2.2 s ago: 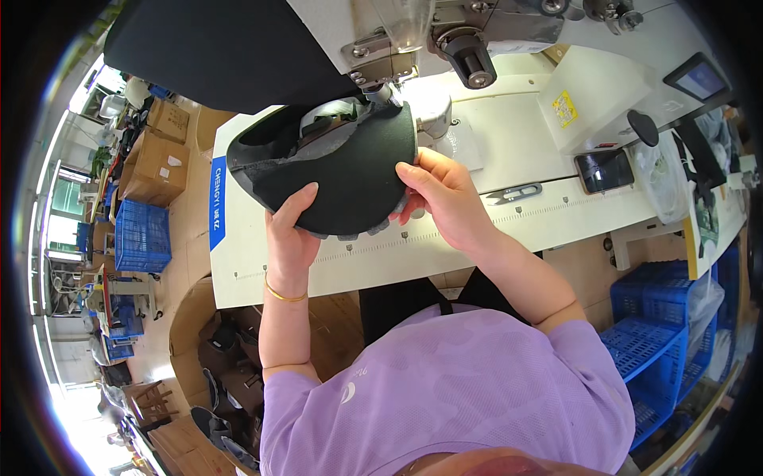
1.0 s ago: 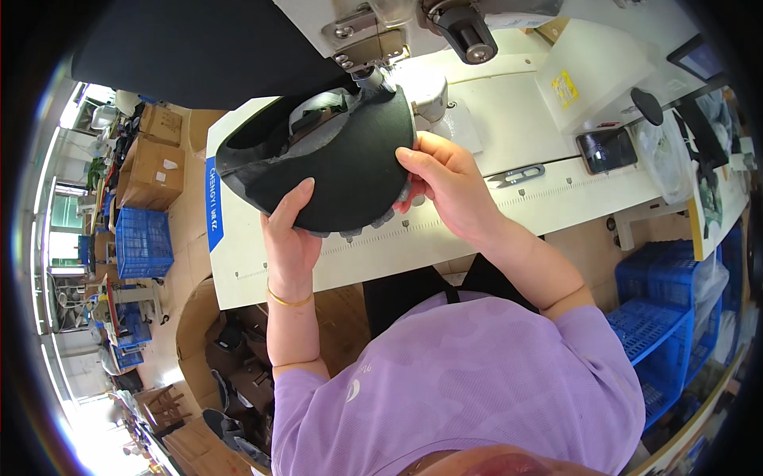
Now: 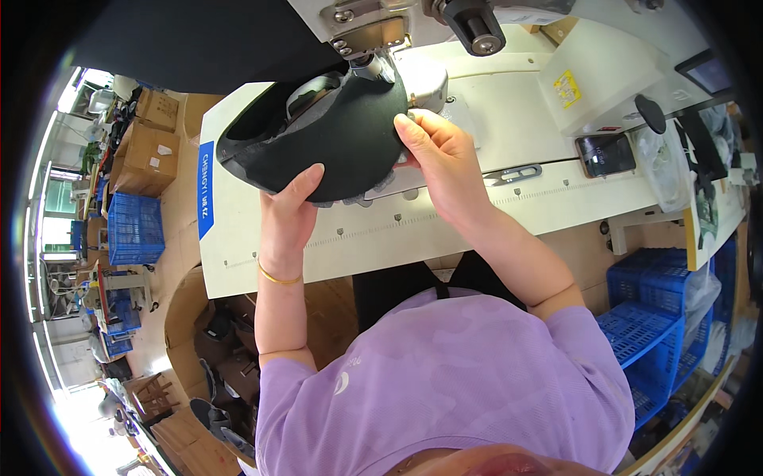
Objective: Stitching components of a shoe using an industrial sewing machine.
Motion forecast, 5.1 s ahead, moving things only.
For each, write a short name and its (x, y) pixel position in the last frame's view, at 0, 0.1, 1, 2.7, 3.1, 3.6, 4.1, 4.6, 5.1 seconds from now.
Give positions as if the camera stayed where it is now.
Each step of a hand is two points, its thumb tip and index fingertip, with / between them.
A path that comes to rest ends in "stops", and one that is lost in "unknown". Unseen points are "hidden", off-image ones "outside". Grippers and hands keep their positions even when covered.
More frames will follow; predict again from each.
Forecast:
brown shoe upper with black lining: (315, 134) (314, 131) (307, 123) (319, 144) (319, 153) (316, 149) (319, 150) (313, 142) (313, 138)
left hand: (318, 168)/(305, 130) (317, 162)/(306, 125) (332, 135)/(318, 108) (266, 82)/(267, 71) (250, 92)/(250, 92) (234, 101)/(235, 103) (221, 105)/(215, 112) (220, 93)/(215, 99) (220, 95)/(214, 100)
right hand: (402, 120)/(383, 132) (401, 120)/(381, 132) (404, 110)/(384, 121) (383, 142)/(370, 156) (392, 139)/(382, 155) (402, 136)/(383, 137) (414, 118)/(394, 133) (408, 122)/(400, 123) (411, 116)/(403, 124)

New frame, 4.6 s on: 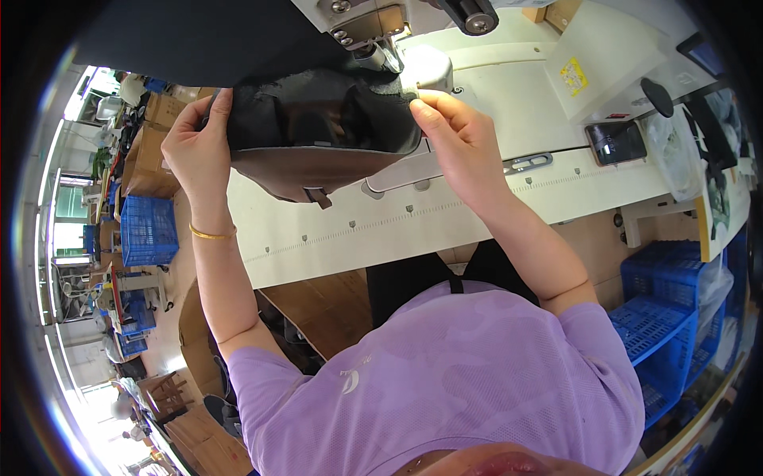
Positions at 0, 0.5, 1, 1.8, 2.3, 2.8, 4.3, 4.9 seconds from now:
brown shoe upper with black lining: (322, 133) (322, 130) (280, 123) hidden hidden hidden hidden hidden
brown shoe upper with black lining: hidden hidden hidden hidden (362, 377) (327, 372) (324, 138) (331, 139)
left hand: (227, 89)/(223, 96) (228, 92)/(222, 98) (213, 95)/(207, 96) (328, 348)/(320, 361) (370, 337)/(358, 345) (309, 377)/(306, 381) (322, 180)/(319, 148) (329, 184)/(326, 148)
right hand: (416, 110)/(407, 112) (418, 105)/(410, 113) (447, 129)/(427, 129) (379, 222)/(374, 227) (380, 241)/(376, 244) (357, 269)/(355, 269) (409, 137)/(400, 145) (416, 136)/(398, 136)

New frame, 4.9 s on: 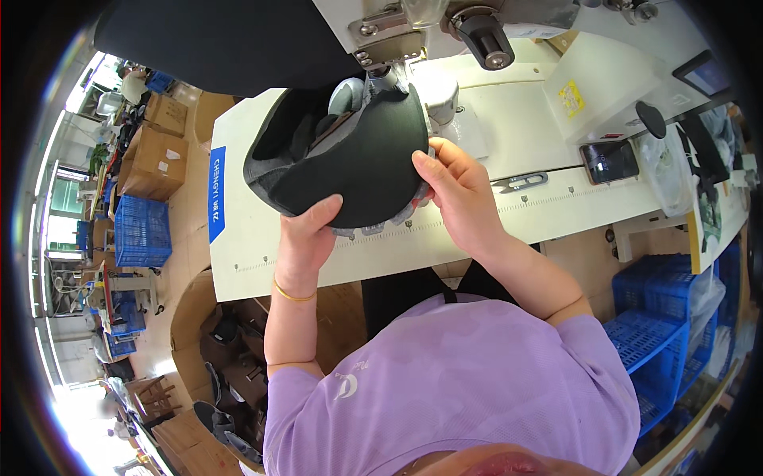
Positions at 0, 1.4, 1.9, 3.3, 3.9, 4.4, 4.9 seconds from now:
brown shoe upper with black lining: (339, 155) (330, 129) (327, 135) (327, 157) (325, 160) (329, 154) (326, 151)
left hand: (335, 198)/(333, 163) (348, 151)/(346, 120) (369, 139)/(357, 116) (264, 94)/(269, 91) (240, 112)/(242, 107) (229, 135)/(230, 123) (229, 129)/(228, 118)
right hand: (421, 155)/(403, 154) (415, 125)/(397, 137) (420, 120)/(404, 134) (396, 147)/(376, 154) (414, 148)/(392, 146) (419, 136)/(401, 140) (422, 129)/(407, 136)

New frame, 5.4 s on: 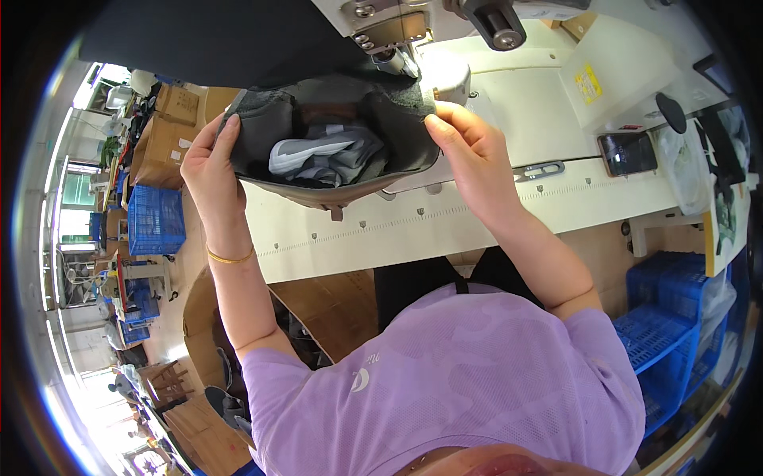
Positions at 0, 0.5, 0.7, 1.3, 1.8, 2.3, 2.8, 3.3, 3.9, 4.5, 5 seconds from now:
brown shoe upper with black lining: (334, 137) (318, 116) hidden hidden hidden hidden hidden hidden hidden hidden hidden
brown shoe upper with black lining: hidden hidden hidden (312, 316) (311, 303) (257, 292) (333, 201) (328, 156) (330, 140) (334, 140) (332, 128)
left hand: (232, 120)/(233, 108) (238, 80)/(235, 76) outside/(185, 3) (320, 334)/(321, 347) (327, 320)/(333, 319) (173, 328)/(169, 322) (297, 266)/(337, 263) (325, 196)/(321, 165) (315, 162)/(314, 135) (321, 182)/(325, 138) (324, 159)/(330, 134)
right hand: (430, 122)/(418, 121) (476, 151)/(460, 139) (473, 172)/(457, 163) (404, 208)/(394, 210) (386, 245)/(382, 247) (252, 271)/(231, 237) (390, 171)/(387, 164) (425, 158)/(412, 165) (424, 135)/(415, 150) (427, 137)/(416, 160) (424, 114)/(409, 135)

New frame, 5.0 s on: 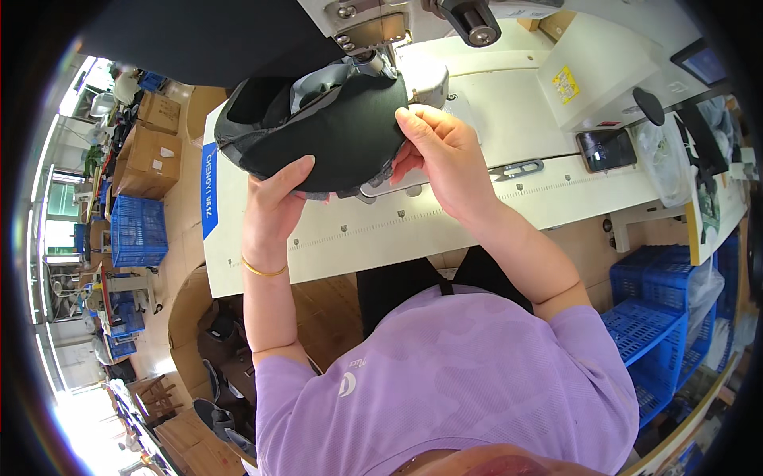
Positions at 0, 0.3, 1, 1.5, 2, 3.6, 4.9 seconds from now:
brown shoe upper with black lining: (314, 131) (313, 124) (310, 119) (310, 127) (316, 137) (321, 157) (317, 144)
left hand: (306, 161)/(312, 136) (316, 150)/(317, 124) (338, 134)/(340, 112) (357, 123)/(355, 113) (377, 128)/(385, 117) (238, 132)/(237, 134) (229, 123)/(229, 124)
right hand: (404, 115)/(389, 136) (412, 107)/(389, 124) (411, 106)/(388, 117) (412, 110)/(394, 120) (410, 112)/(394, 112) (406, 132)/(391, 125) (406, 120)/(397, 120)

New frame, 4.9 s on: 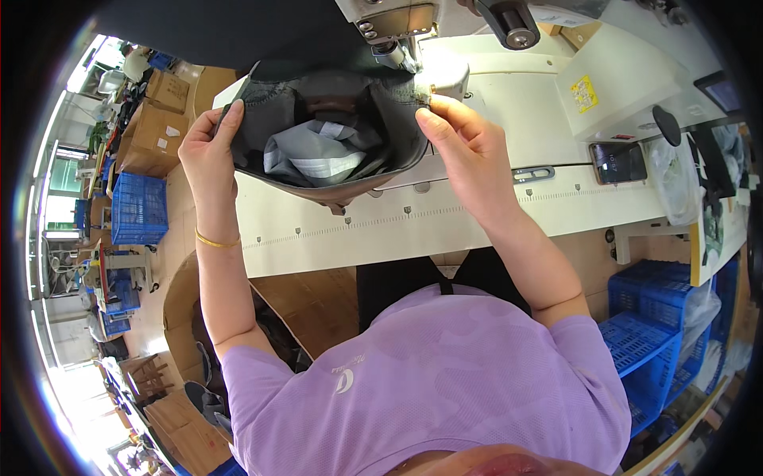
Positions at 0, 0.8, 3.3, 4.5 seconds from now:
brown shoe upper with black lining: hidden hidden (273, 232) (324, 132)
left hand: (237, 106)/(236, 107) (242, 103)/(242, 106) (170, 258)/(141, 241) (308, 159)/(311, 135)
right hand: (422, 116)/(412, 115) (425, 115)/(419, 101) (268, 204)/(281, 189) (415, 153)/(401, 158)

